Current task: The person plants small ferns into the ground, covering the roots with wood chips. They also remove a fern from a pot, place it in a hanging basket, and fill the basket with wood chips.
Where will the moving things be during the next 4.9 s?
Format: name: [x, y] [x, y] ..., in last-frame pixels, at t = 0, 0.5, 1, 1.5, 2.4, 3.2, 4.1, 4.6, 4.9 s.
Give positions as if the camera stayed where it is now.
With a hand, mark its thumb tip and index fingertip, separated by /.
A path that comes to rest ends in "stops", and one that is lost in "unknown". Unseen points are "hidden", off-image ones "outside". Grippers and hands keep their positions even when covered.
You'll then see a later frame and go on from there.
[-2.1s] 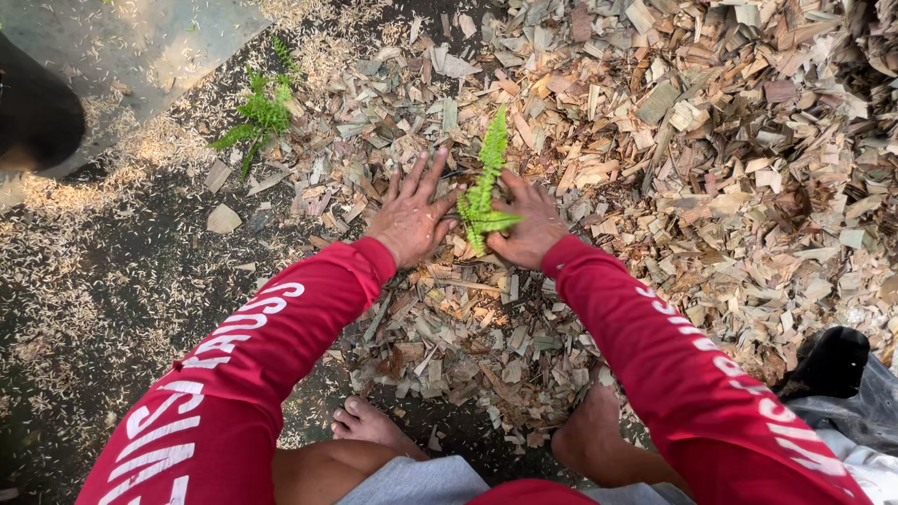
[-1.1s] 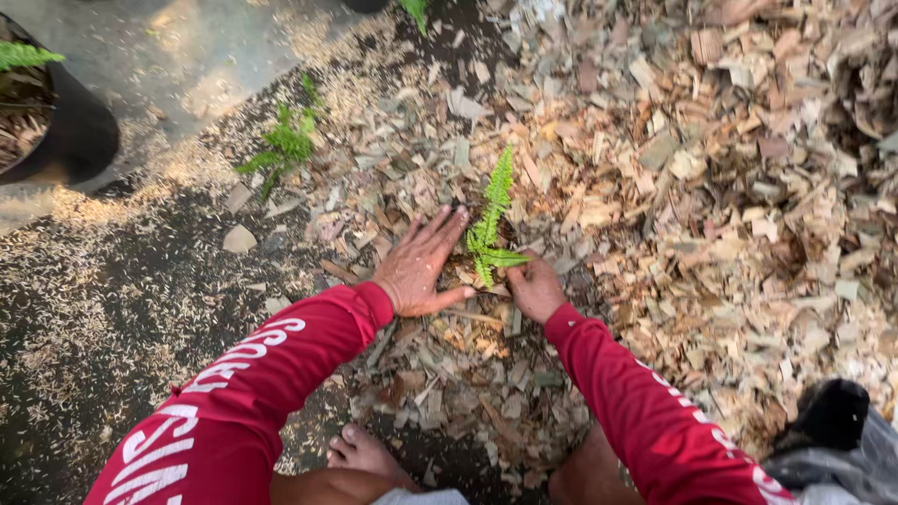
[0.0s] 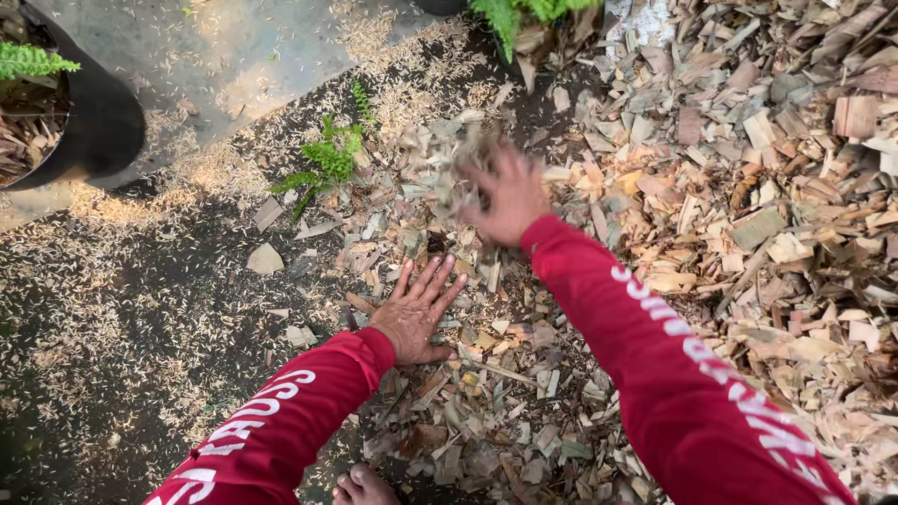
left hand: [453, 357]/[463, 275] [472, 274]/[451, 215] [551, 335]/[555, 271] [515, 349]/[535, 290] [429, 312]/[439, 266] outside outside unknown
right hand: [465, 209]/[467, 160] [499, 432]/[498, 409] [620, 321]/[619, 290] [607, 457]/[603, 444] [698, 402]/[683, 379] [606, 369]/[588, 320] [569, 376]/[547, 334] [621, 381]/[607, 343] [649, 388]/[641, 349]

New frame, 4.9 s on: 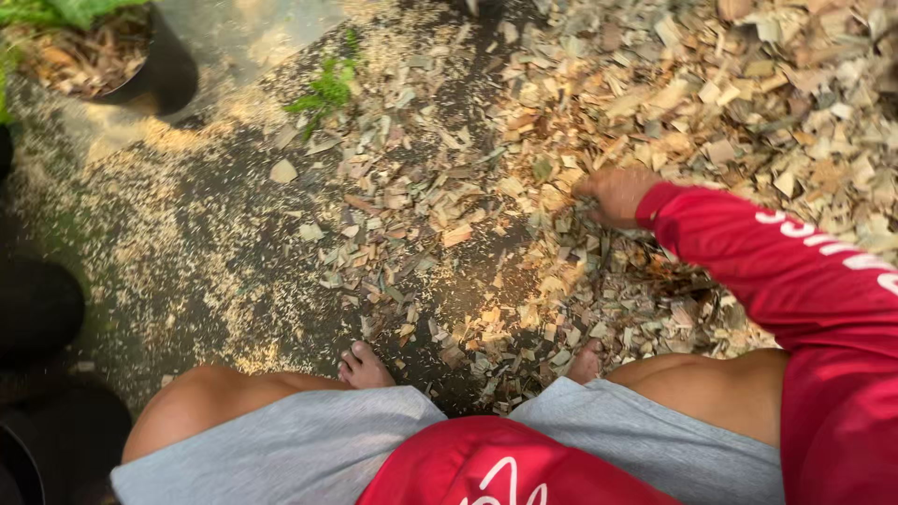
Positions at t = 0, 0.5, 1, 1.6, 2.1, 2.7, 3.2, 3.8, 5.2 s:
black hanging basket with wire hanger: [310, 353] [483, 129] [534, 138] [537, 150] [537, 150] [537, 150] [537, 150] [541, 144] [530, 145]
right hand: [584, 219]/[577, 194] [601, 203]/[595, 181] [856, 133]/outside [683, 189]/[690, 146] [596, 141]/[590, 127] [751, 220]/[824, 206] [717, 188]/[725, 167] [573, 168]/[576, 118] [611, 131]/[622, 71]

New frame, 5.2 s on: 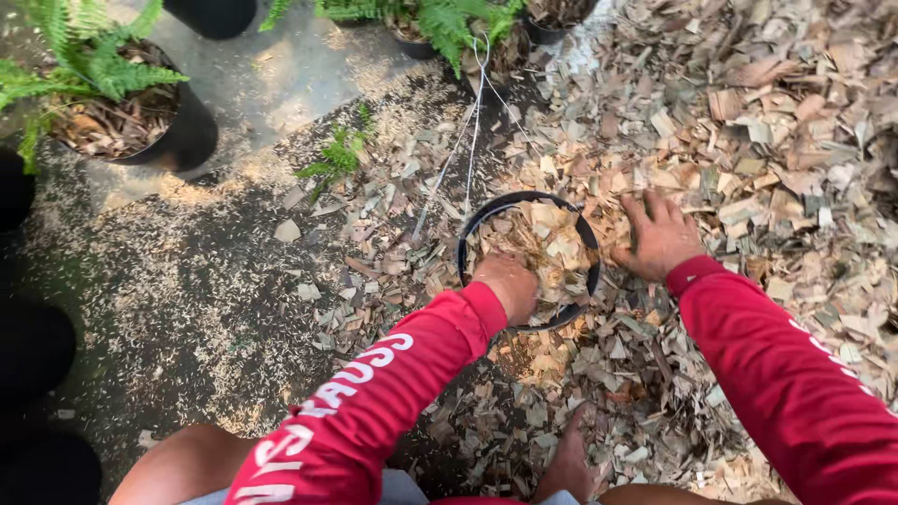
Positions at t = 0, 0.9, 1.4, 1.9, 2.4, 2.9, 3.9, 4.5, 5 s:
leafy fern with root ball: [442, 20] [414, 16] [384, 48] [221, 135] [338, 204] [386, 245] [390, 305] [413, 350] [420, 343]
small gray plastic nursery pot: [418, 36] [415, 47] [388, 90] [289, 161] [338, 247] [361, 264] [358, 299] [382, 321] [390, 323]
left hand: [519, 299]/[506, 299] [413, 44]/[389, 53] [369, 86]/[371, 98] [228, 187]/[254, 184] [314, 242]/[330, 228] [331, 265]/[313, 211] [325, 280]/[320, 215] [362, 305]/[378, 246] [360, 308]/[382, 254]
right hand: [613, 249]/[624, 193] [627, 264]/[607, 224] [623, 258]/[603, 218] [622, 272]/[619, 217] [496, 240]/[490, 191] [464, 249]/[469, 234] [519, 207]/[495, 195] [473, 290]/[440, 287] [496, 303]/[480, 301]

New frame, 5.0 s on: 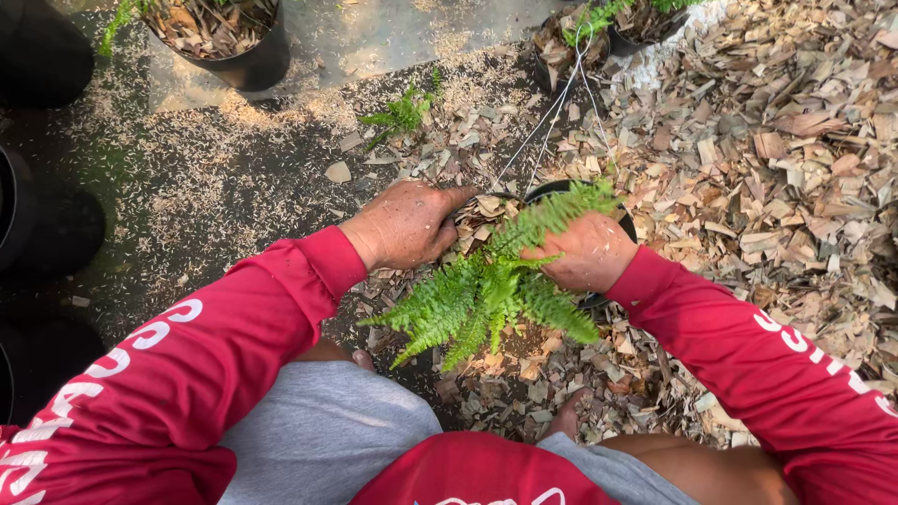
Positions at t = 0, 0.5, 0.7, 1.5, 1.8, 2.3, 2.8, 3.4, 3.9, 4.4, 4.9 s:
leafy fern with root ball: [491, 269] [488, 276] [495, 269] [468, 229] [464, 207] [455, 204] [444, 192] [343, 120] [420, 119] [750, 161] [779, 222]
small gray plastic nursery pot: [484, 238] [483, 248] [482, 247] [469, 242] [466, 237] [451, 234] [441, 234] [370, 154] [473, 156] [844, 221] outside
left hand: [447, 228]/[474, 190] [444, 238]/[471, 205] [449, 241]/[471, 208] [426, 220]/[444, 203] [422, 215]/[429, 186] [409, 206]/[410, 183] [390, 208]/[394, 181] [316, 151]/[329, 153] [386, 153]/[411, 159] [711, 235]/[685, 188] [886, 235]/[853, 251]
right hand: [546, 261]/[533, 257] [545, 266]/[549, 262] [535, 262]/[540, 256] [653, 224]/[658, 197] [546, 246]/[549, 219] [498, 241]/[510, 231] [494, 197]/[487, 186] [483, 159]/[495, 162] [547, 131]/[512, 143] [866, 235]/[785, 196] [885, 314]/outside

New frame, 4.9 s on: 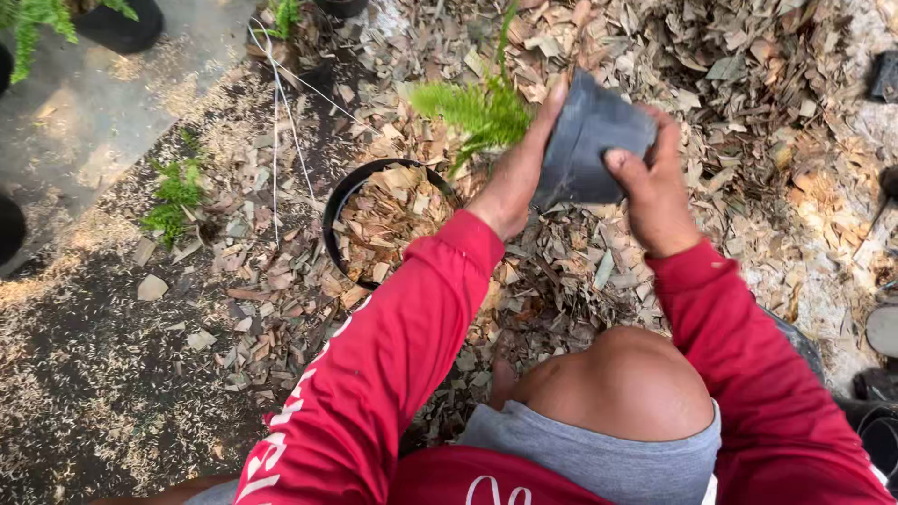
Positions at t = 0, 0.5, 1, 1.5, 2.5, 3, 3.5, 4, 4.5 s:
leafy fern with root ball: [498, 119] [504, 139] [519, 155] [535, 149] [337, 176] [325, 164] [277, 167] [278, 172] [352, 203]
small gray plastic nursery pot: [595, 140] [587, 145] [698, 158] [610, 209] stops
left hand: [556, 93]/[579, 101] [552, 136]/[600, 115] [488, 133]/[541, 128] [543, 139]/[567, 130] [320, 172]/[354, 152] [301, 166]/[330, 143] [247, 162]/[276, 134] [248, 174]/[282, 144] [366, 197]/[359, 186]
right hand: [618, 153]/[636, 109] [593, 194]/[671, 128] [707, 197]/[752, 163] [657, 180]/[650, 151] [494, 157]/[527, 114] [517, 196]/[516, 170] [447, 187]/[436, 185] [408, 255]/[387, 231] [436, 171]/[418, 158]

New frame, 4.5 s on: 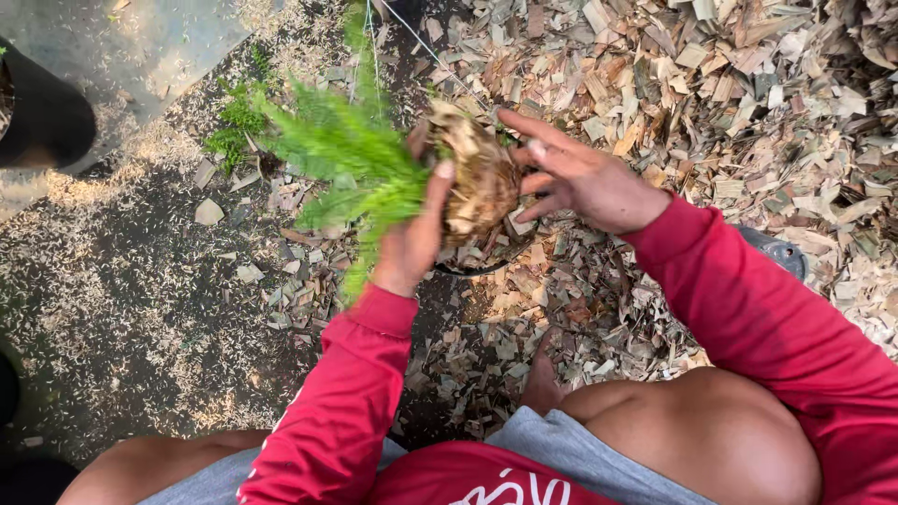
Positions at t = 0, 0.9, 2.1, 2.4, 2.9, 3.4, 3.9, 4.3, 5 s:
leafy fern with root ball: [428, 180] [452, 190] [438, 176] [446, 186] [448, 201] [461, 238] [467, 240] [469, 226] [459, 211]
left hand: [447, 177]/[437, 158] [483, 232]/[468, 207] [456, 228]/[456, 223] [472, 234]/[473, 212] [476, 244]/[473, 208] [462, 229]/[464, 189] [451, 231]/[461, 204] [482, 254]/[473, 167] [478, 254]/[486, 156]
right hand: [536, 159]/[512, 133] [622, 159]/[646, 124] [533, 252]/[535, 208] [552, 202]/[560, 195] [556, 218]/[552, 197] [556, 144]/[545, 111] [517, 164]/[503, 122] [540, 178]/[526, 132] [583, 224]/[589, 171]

